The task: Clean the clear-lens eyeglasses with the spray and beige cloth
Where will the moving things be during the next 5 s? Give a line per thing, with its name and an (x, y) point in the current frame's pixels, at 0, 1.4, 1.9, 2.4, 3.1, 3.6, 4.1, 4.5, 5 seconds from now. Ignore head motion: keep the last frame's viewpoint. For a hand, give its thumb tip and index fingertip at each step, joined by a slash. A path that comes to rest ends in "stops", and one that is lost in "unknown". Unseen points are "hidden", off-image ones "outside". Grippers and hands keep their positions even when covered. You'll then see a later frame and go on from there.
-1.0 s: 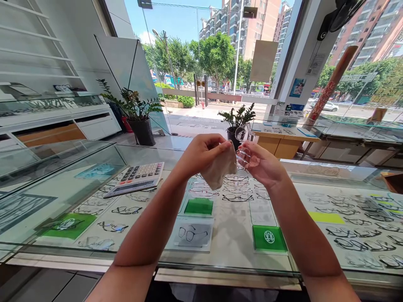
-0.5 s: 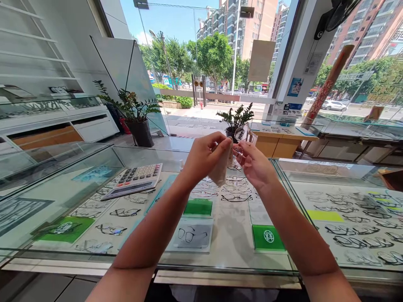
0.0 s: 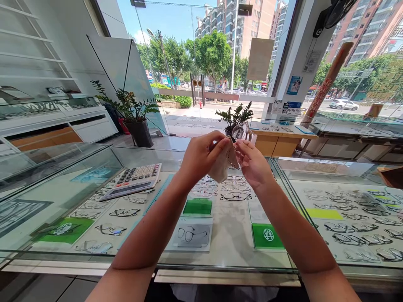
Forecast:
clear-lens eyeglasses: (237, 143) (244, 141) (232, 149) (238, 148) (242, 146) (249, 142) (246, 141) (243, 141) (247, 143)
beige cleaning cloth: (222, 162) (231, 165) (224, 159) (224, 156) (231, 156) (238, 161) stops
left hand: (229, 141)/(227, 147) (243, 154)/(234, 158) (231, 147)/(227, 150) (235, 152)/(227, 152) (242, 155)/(235, 154) (248, 156)/(245, 157) (249, 154)/(245, 150) (239, 142)/(238, 152) (248, 156)/(243, 153)
right hand: (238, 141)/(238, 144) (242, 137)/(242, 142) (235, 154)/(236, 155) (236, 152)/(240, 151) (243, 139)/(238, 141) (251, 134)/(246, 137) (246, 136)/(238, 139) (243, 138)/(233, 139) (245, 136)/(238, 139)

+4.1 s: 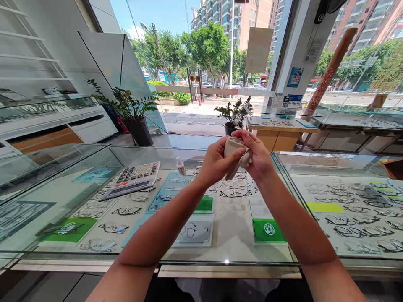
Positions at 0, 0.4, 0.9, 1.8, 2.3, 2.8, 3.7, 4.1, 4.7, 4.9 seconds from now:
clear-lens eyeglasses: (244, 136) (240, 136) (244, 138) (241, 140) (228, 140) (225, 148) stops
beige cleaning cloth: (236, 156) (234, 157) (235, 155) (228, 150) (220, 151) (216, 150) (216, 149) (219, 150) (220, 147) (220, 145)
left hand: (247, 149)/(243, 146) (236, 137)/(235, 147) (245, 152)/(240, 149) (225, 131)/(228, 144) (221, 129)/(222, 143) (218, 125)/(224, 138) (222, 133)/(225, 130) (229, 141)/(228, 140) (231, 144)/(229, 139) (230, 136)/(226, 140)
right hand: (243, 130)/(235, 134) (239, 132)/(230, 135) (242, 130)/(235, 134) (248, 130)/(243, 135) (236, 143)/(233, 148) (229, 150)/(229, 154) (227, 146)/(225, 149) (230, 144)/(228, 148) (231, 146)/(230, 151) (227, 148)/(226, 153)

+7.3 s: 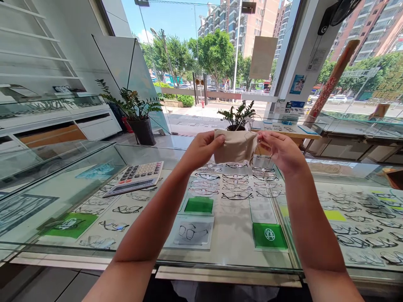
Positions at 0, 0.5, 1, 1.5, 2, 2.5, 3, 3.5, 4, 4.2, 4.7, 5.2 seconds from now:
clear-lens eyeglasses: (256, 145) (250, 143) (243, 142) (239, 142) (238, 143) (248, 139) (250, 139) (249, 138) (251, 138) (251, 139) (250, 139) (243, 139)
beige cleaning cloth: (235, 147) (212, 148) (225, 149) (221, 160) (220, 163) (230, 158) (230, 157) (230, 157) (232, 157) (232, 157) (231, 159) (225, 161)
left hand: (227, 137)/(224, 145) (212, 131)/(211, 136) (223, 129)/(223, 134) (229, 146)/(224, 153) (231, 151)/(226, 155) (225, 146)/(222, 147) (225, 146)/(223, 143) (227, 147)/(223, 145) (224, 147)/(223, 145) (223, 146)/(222, 145) (223, 148)/(218, 150) (225, 145)/(215, 147)
right hand: (262, 134)/(261, 136) (258, 134)/(254, 138) (247, 140)/(244, 141) (241, 144)/(240, 145) (240, 143)/(238, 143) (251, 138)/(251, 138) (254, 138)/(254, 137) (253, 138)/(252, 137) (255, 137)/(254, 136) (255, 137)/(254, 136) (253, 138)/(252, 137) (248, 140)/(247, 141)

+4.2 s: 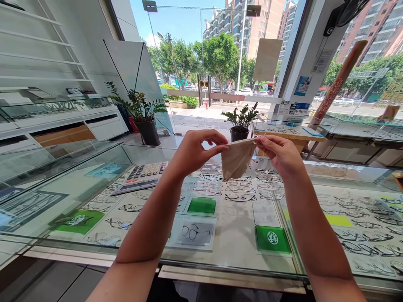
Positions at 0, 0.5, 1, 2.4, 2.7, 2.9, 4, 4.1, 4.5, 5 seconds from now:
clear-lens eyeglasses: (256, 140) (255, 141) (248, 140) (245, 141) (244, 142) (243, 143) (243, 144) (242, 145) (244, 144) (245, 145)
beige cleaning cloth: (237, 159) (236, 160) (229, 162) (225, 160) (220, 160) (221, 160) (229, 162) (232, 167) (227, 172) (214, 146)
left hand: (228, 147)/(227, 146) (228, 149)/(222, 151) (230, 147)/(220, 148) (228, 144)/(221, 143) (227, 141)/(219, 140) (227, 140)/(220, 139) (226, 146)/(222, 145) (231, 153)/(229, 152) (234, 156)/(222, 156) (209, 124)/(214, 127)
right hand: (260, 139)/(259, 138) (258, 139)/(257, 139) (252, 142)/(252, 142) (250, 142)/(250, 144) (250, 142)/(249, 143) (247, 144)/(246, 145) (249, 145)/(249, 146) (247, 147)/(247, 148) (250, 145)/(246, 148) (262, 139)/(259, 146)

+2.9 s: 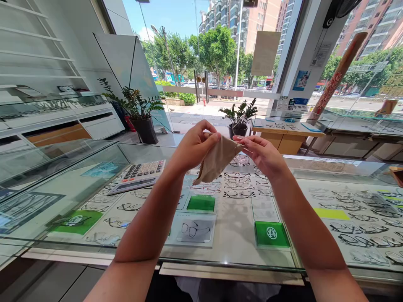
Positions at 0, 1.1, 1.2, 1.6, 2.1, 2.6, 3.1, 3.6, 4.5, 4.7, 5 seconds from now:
clear-lens eyeglasses: (239, 140) (240, 142) (238, 142) (240, 142) (242, 142) (237, 142) (245, 139) (239, 150) (251, 141) (249, 144) (253, 137)
beige cleaning cloth: (217, 158) (226, 160) (229, 165) (223, 171) (209, 144) (211, 141) (223, 142) (242, 176) (233, 153) (239, 152) (242, 149)
left hand: (223, 137)/(215, 137) (221, 144)/(218, 143) (227, 151)/(226, 150) (230, 154)/(218, 154) (204, 121)/(209, 124) (203, 118)/(210, 121) (209, 129)/(209, 133) (233, 164)/(235, 163) (232, 137)/(224, 141) (235, 137)/(227, 144) (240, 145)/(235, 149)
right hand: (243, 141)/(242, 142) (246, 142)/(245, 143) (244, 144)/(243, 146) (246, 142)/(243, 145) (259, 136)/(255, 144) (241, 145)/(237, 146) (254, 135)/(251, 137) (245, 152)/(244, 156) (258, 132)/(255, 134) (253, 132)/(252, 134) (254, 131)/(253, 132)

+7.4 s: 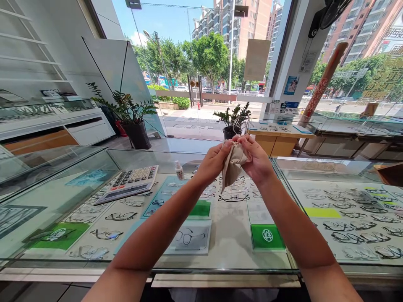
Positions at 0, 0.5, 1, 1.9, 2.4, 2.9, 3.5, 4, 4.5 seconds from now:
clear-lens eyeglasses: (241, 144) (230, 150) (225, 152) (229, 149) (222, 154) (234, 145) (233, 148) (226, 133) (226, 131)
beige cleaning cloth: (233, 164) (221, 153) (219, 152) (221, 155) (219, 155) (202, 141) (211, 151) (186, 143) (190, 142)
left hand: (232, 141)/(236, 152) (214, 128)/(224, 140) (219, 134)/(224, 143) (226, 142)/(227, 144) (215, 130)/(218, 146) (225, 142)/(210, 144) (236, 158)/(225, 130) (219, 137)/(195, 118) (217, 136)/(202, 116)
right hand: (243, 137)/(241, 142) (230, 150)/(232, 152) (227, 153)/(230, 155) (230, 150)/(232, 153) (224, 154)/(225, 157) (245, 144)/(244, 150) (246, 145)/(243, 154) (243, 147)/(256, 129) (248, 142)/(260, 122)

